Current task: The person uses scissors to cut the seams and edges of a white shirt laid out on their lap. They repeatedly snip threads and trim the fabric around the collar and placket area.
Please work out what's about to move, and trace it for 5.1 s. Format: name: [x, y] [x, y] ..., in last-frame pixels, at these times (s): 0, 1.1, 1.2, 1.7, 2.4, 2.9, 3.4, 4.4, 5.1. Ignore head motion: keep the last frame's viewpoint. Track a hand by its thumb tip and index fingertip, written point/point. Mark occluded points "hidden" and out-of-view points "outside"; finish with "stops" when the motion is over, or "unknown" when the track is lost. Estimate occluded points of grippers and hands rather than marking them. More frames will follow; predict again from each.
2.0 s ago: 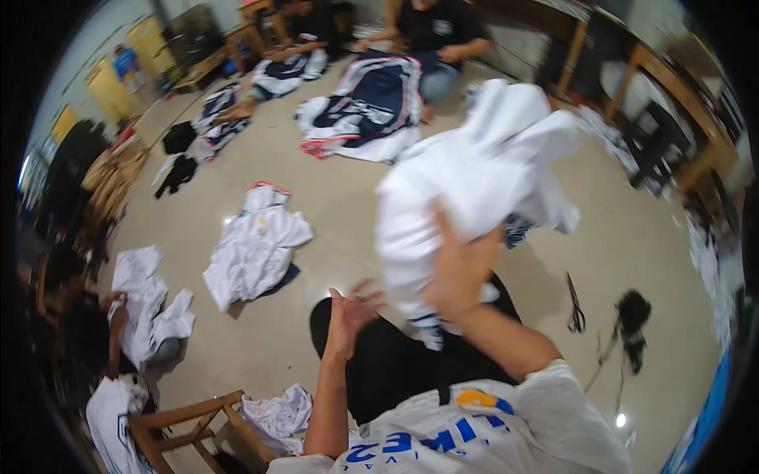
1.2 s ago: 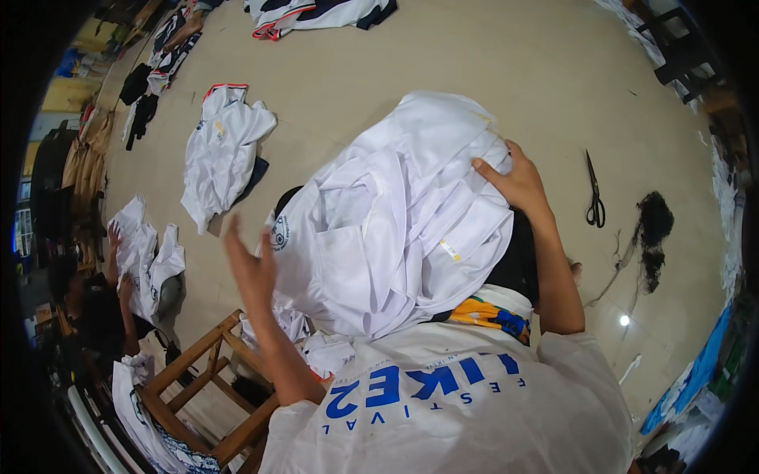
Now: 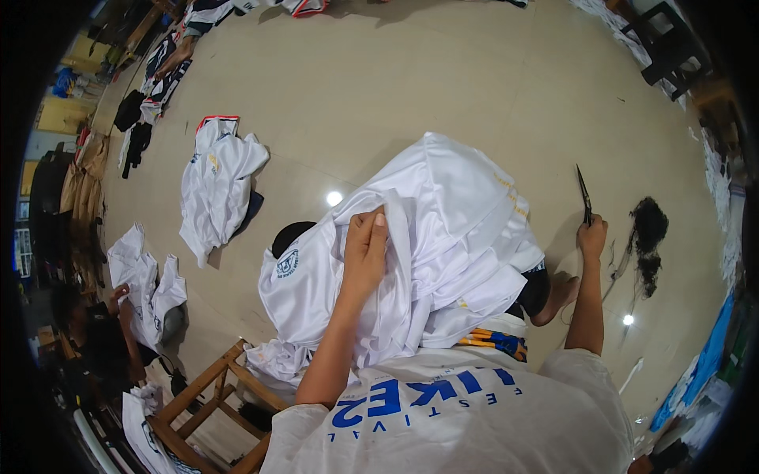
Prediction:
white collared shirt: [409, 249] [398, 251] [397, 252] [388, 258] [389, 251] [387, 254] [387, 255] [392, 257] [394, 255]
large black scissors: [586, 199] [395, 162] [405, 156] [429, 154] [438, 270] [431, 259] [431, 258] [405, 163] [429, 159]
left hand: [384, 220]/[389, 219] [386, 216]/[385, 219] [376, 222]/[376, 225] [356, 219]/[362, 221] [353, 213]/[357, 214] [354, 218]/[357, 218] [356, 220]/[359, 220] [348, 236]/[340, 229] [379, 219]/[377, 220]
right hand: [588, 225]/[596, 217] [394, 205]/[421, 197] [395, 206]/[418, 202] [403, 196]/[423, 197] [442, 303]/[465, 307] [441, 291]/[464, 293] [443, 290]/[464, 292] [405, 211]/[429, 203] [413, 198]/[429, 197]

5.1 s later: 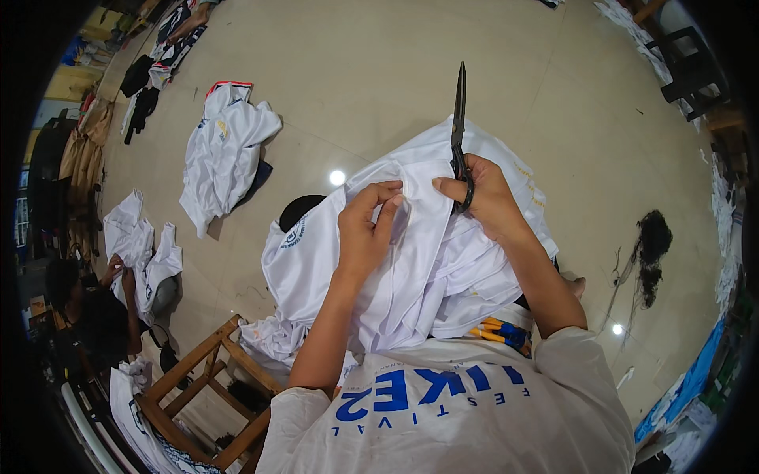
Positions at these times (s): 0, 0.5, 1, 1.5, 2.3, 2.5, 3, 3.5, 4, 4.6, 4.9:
white collared shirt: [413, 237] [410, 234] [408, 236] [405, 235] [425, 222] [415, 225] [395, 243] [398, 239] stops
large black scissors: [457, 142] [450, 248] [429, 269] [525, 195] [483, 168] [437, 171] [416, 170] [395, 259] [403, 281] stops
left hand: [397, 198]/[395, 199] [377, 193]/[378, 196] [377, 197]/[379, 202] [198, 285]/[179, 295] [394, 185]/[390, 182] [377, 232]/[378, 225] [368, 274]/[370, 270] [331, 239]/[331, 239] [325, 226]/[325, 226] [328, 229]/[328, 230] [324, 233]/[326, 234]
right hand: [435, 180]/[451, 181] [449, 285]/[456, 295] [428, 295]/[444, 311] [503, 226]/[503, 237] [459, 203]/[472, 211] [417, 224]/[440, 226] [404, 220]/[430, 223] [391, 297]/[409, 303] [420, 315]/[435, 325] stops

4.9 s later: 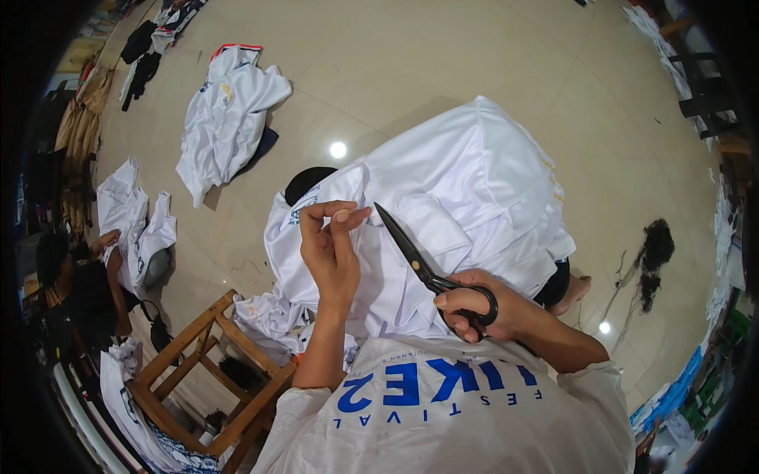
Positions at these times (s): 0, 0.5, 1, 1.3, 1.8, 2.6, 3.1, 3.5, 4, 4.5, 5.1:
white collared shirt: [427, 220] [420, 223] [419, 220] [432, 219] [421, 220] [414, 218] [420, 221] [429, 215] [432, 193] [428, 203] [429, 207]
large black scissors: [421, 268] [448, 229] [441, 229] [420, 231] [391, 236] [463, 193] [455, 173] [466, 178] [397, 191] [413, 177] [422, 179]
left hand: [339, 210]/[340, 210] [364, 186]/[364, 179] [360, 186]/[357, 182] [352, 177]/[346, 177] [349, 181]/[346, 180] [245, 296]/[244, 298] [332, 167]/[335, 148] [340, 156]/[339, 155] [340, 154]/[337, 157] [361, 169]/[351, 168] [362, 172]/[348, 167]
right hand: [440, 298]/[453, 310] [464, 269]/[467, 285] [455, 268]/[461, 284] [433, 264]/[442, 282] [406, 264]/[415, 283] [472, 225]/[467, 243] [458, 202]/[457, 224] [464, 208]/[468, 229] [399, 205]/[410, 230] [414, 197]/[417, 219] [422, 198]/[425, 218]

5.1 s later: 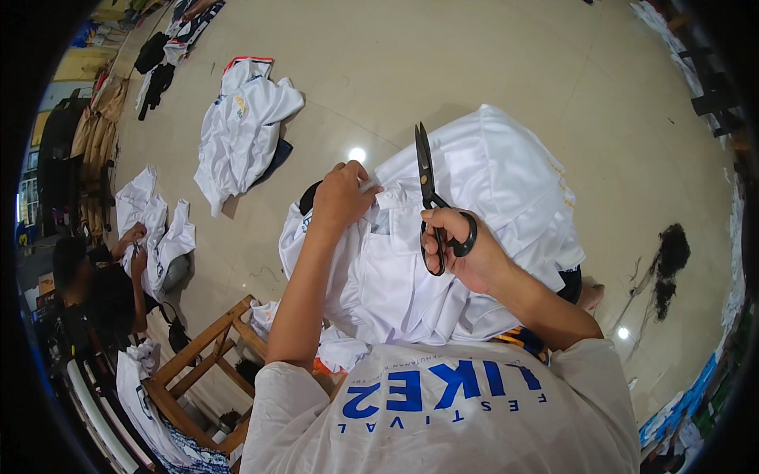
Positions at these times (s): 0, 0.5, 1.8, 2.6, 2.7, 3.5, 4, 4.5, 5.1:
white collared shirt: [436, 219] [426, 237] [412, 239] [422, 245] [430, 235] [427, 237] [414, 240] stops
large black scissors: [428, 192] [422, 141] [437, 197] [450, 266] [444, 273] [435, 269] [517, 191] [433, 141] [403, 155]
left hand: [374, 183]/[360, 179] [353, 177]/[357, 177] [386, 225]/[379, 228] [383, 223]/[383, 231] [382, 224]/[382, 232] [379, 230]/[379, 236] [257, 322]/[261, 329] [368, 214]/[349, 211] [361, 211]/[357, 203]
right hand: [428, 211]/[431, 231] [405, 202]/[432, 193] [416, 261]/[432, 248] [466, 281]/[482, 317] [462, 288]/[482, 320] [446, 291]/[470, 315] [526, 216]/[522, 246] [408, 190]/[430, 185] [398, 218]/[403, 199]

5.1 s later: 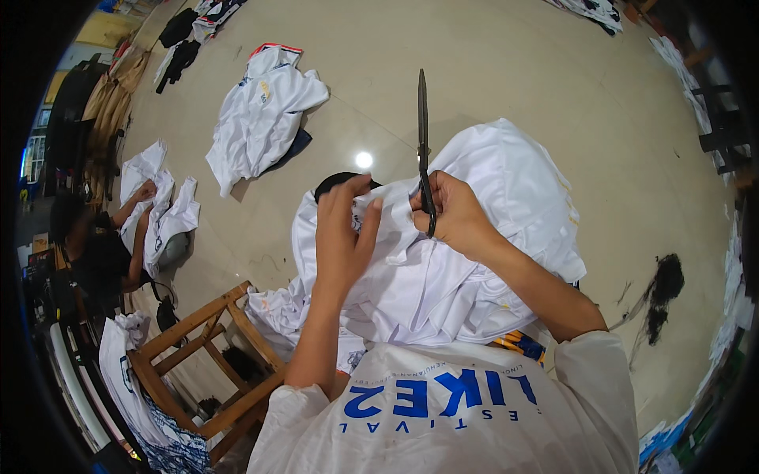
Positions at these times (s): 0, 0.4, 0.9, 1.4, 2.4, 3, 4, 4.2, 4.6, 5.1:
white collared shirt: [429, 243] [427, 247] [420, 243] [442, 230] [438, 233] [437, 233] [429, 233] [433, 233] [439, 229] [442, 214]
large black scissors: [423, 156] [411, 169] [439, 175] [435, 260] [429, 266] [420, 260] [488, 194] [476, 203] [474, 202] [415, 212]
left hand: [378, 205]/[374, 197] [393, 203]/[389, 203] [385, 202]/[384, 206] [381, 203]/[382, 208] [375, 203]/[381, 209] [377, 205]/[381, 211] [294, 209]/[285, 199] [385, 170]/[380, 161] [390, 167]/[383, 169] [387, 170]/[385, 168]
right hand: [411, 216]/[418, 200] [412, 230]/[419, 213] [421, 227]/[440, 231] [451, 280]/[460, 307] [444, 292]/[455, 315] [434, 286]/[440, 303] [496, 225]/[489, 246] [483, 242]/[480, 260] [479, 233]/[476, 253] [425, 219]/[426, 247]

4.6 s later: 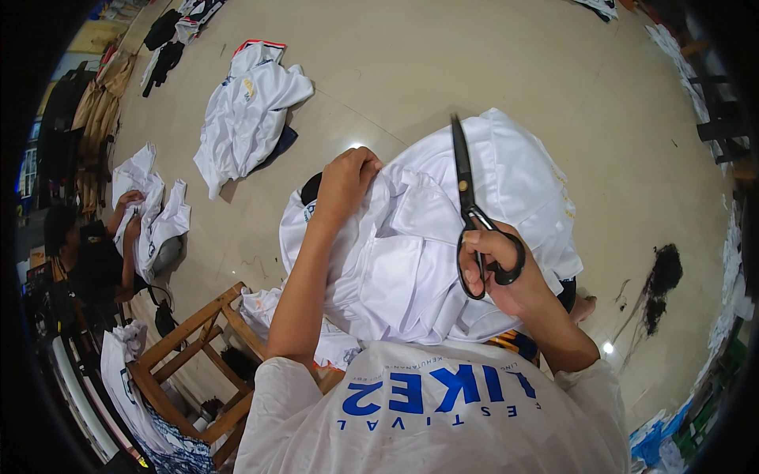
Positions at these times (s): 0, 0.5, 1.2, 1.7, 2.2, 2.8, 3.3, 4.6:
white collared shirt: [429, 228] [432, 212] [429, 211] [428, 211] [415, 223] [421, 236] [417, 238] [411, 246]
large black scissors: [466, 199] [405, 211] [399, 214] [394, 213] [436, 210] [398, 202] [392, 208] [430, 312]
left hand: [379, 162]/[372, 164] [376, 165]/[374, 163] [380, 165]/[375, 163] [376, 164]/[373, 161] [250, 195]/[254, 196] [380, 250]/[370, 227] [380, 252]/[380, 245] [367, 253]/[369, 251]
right hand: [471, 232]/[468, 253] [415, 217]/[416, 247] [412, 225]/[415, 249] [402, 225]/[410, 245] [459, 230]/[454, 258] [401, 242]/[416, 223] [396, 260]/[409, 244] [444, 337]/[465, 358]

